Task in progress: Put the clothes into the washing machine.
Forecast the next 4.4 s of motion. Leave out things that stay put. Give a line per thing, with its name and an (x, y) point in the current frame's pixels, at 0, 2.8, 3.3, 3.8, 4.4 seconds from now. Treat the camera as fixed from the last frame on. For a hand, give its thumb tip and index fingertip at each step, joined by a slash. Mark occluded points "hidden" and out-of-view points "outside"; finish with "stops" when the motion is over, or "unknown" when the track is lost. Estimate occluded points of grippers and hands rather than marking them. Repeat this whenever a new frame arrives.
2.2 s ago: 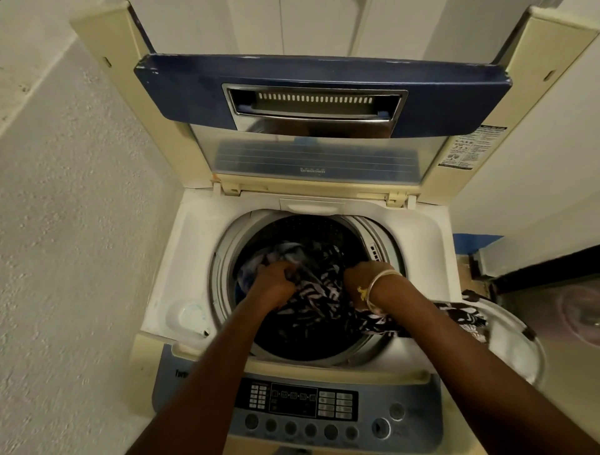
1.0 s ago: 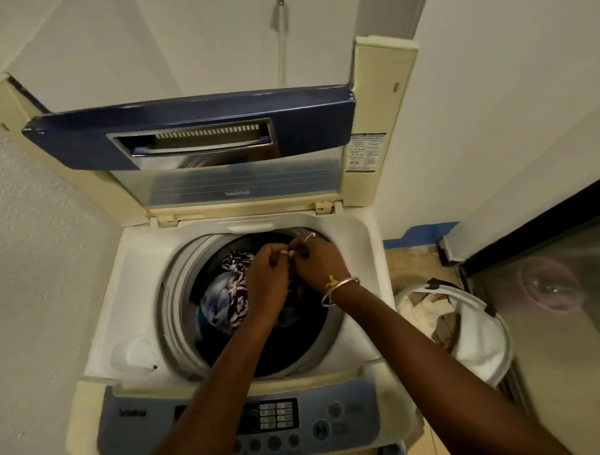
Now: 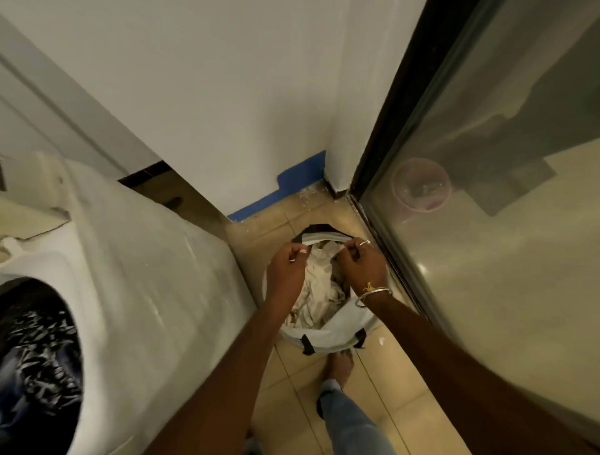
large cream cloth: (317, 286) hidden hidden (141, 305) outside

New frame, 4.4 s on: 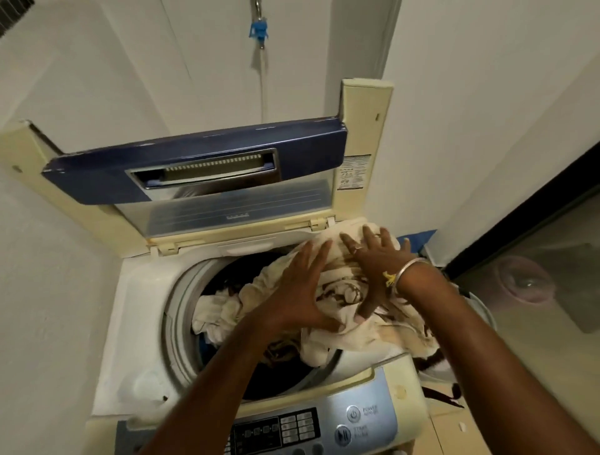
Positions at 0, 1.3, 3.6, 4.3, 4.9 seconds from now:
large cream cloth: (333, 291) (331, 288) (272, 330) (268, 337) (264, 345)
left hand: (345, 326)/(329, 244) (239, 314)/(228, 290) (254, 360)/(247, 298) unknown
right hand: (362, 315)/(345, 231) (249, 322)/(251, 288) (267, 293)/(263, 262) unknown

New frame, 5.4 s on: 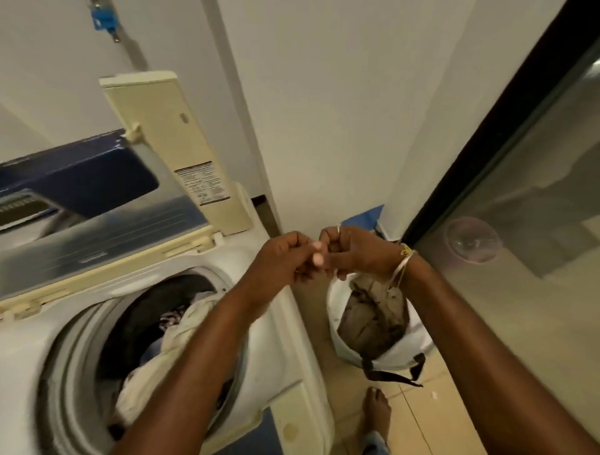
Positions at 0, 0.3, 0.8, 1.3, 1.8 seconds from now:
brown cloth: (372, 317) (372, 317) (376, 299) (369, 304) (377, 297)
left hand: (318, 247)/(319, 259) (381, 240)/(385, 248) (366, 300)/(368, 299) (367, 316)/(358, 310) (397, 312)/(365, 293)
right hand: (309, 264)/(320, 259) (378, 234)/(371, 252) (372, 306)/(381, 303) (379, 293)/(381, 289) (390, 301)/(384, 299)

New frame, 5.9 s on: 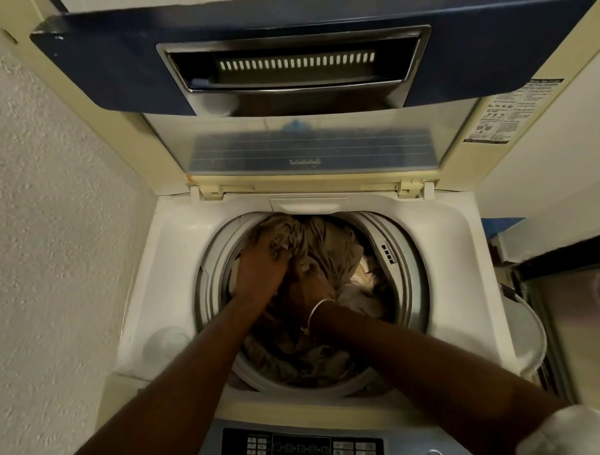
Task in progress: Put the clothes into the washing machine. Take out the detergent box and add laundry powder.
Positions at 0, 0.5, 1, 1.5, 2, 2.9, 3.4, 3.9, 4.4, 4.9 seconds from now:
brown cloth: (309, 277) (300, 300) (302, 305) (307, 303) (303, 293) (306, 287) (311, 282) (306, 278) (308, 289) (303, 302)
left hand: (284, 246)/(276, 231) (281, 277)/(255, 239) (295, 306)/(297, 283) (280, 312)/(289, 285) (262, 263)/(260, 249) (297, 306)/(289, 264) (303, 305)/(301, 278) (295, 322)/(289, 278) (289, 311)/(287, 292) (299, 275)/(296, 260)
right hand: (287, 290)/(289, 265) (290, 311)/(291, 308) (273, 262)/(271, 254) (332, 241)/(337, 242) (337, 275)/(342, 264) (309, 296)/(324, 269) unknown

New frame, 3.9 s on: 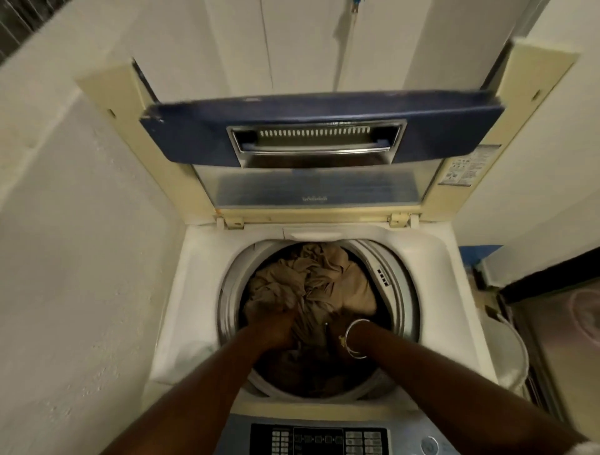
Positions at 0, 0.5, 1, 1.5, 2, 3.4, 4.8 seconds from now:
brown cloth: (309, 300) (314, 309) (306, 318) stops
white detergent drawer: (313, 235) (313, 235) (313, 235) (315, 233) (316, 235) (282, 246) outside
left hand: (303, 338)/(296, 298) (303, 322)/(299, 307) (311, 291)/(307, 280) (301, 250)/(300, 245) (288, 229)/(301, 241) (232, 269)/(238, 249) outside
right hand: (337, 331)/(337, 320) (320, 299)/(334, 301) (337, 284)/(337, 286) (342, 244)/(333, 242) (351, 232)/(327, 235) (338, 247)/(322, 259) outside

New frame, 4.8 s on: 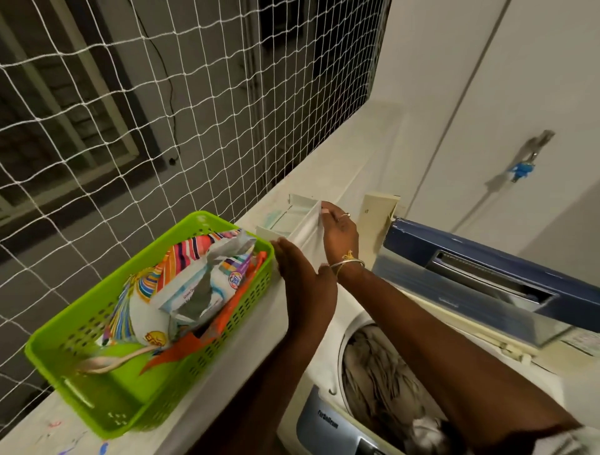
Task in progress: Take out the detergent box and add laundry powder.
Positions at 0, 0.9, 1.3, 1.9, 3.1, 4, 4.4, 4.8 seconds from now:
colorful striped laundry powder bag: (187, 286) (187, 286) (187, 286) (200, 292) (177, 297) (169, 300) stops
left hand: (322, 263)/(278, 237) (334, 260)/(338, 239) (214, 233)/(219, 207) (225, 202)/(242, 186) (198, 221)/(218, 219) (189, 223)/(208, 222) (193, 221)/(212, 217) (202, 215)/(220, 214)
right hand: (327, 210)/(323, 203) (316, 235)/(313, 226) (231, 239)/(235, 241) (243, 268)/(231, 247) (211, 272)/(213, 285) (201, 284)/(201, 279) (210, 277)/(214, 297) (207, 259)/(214, 263)

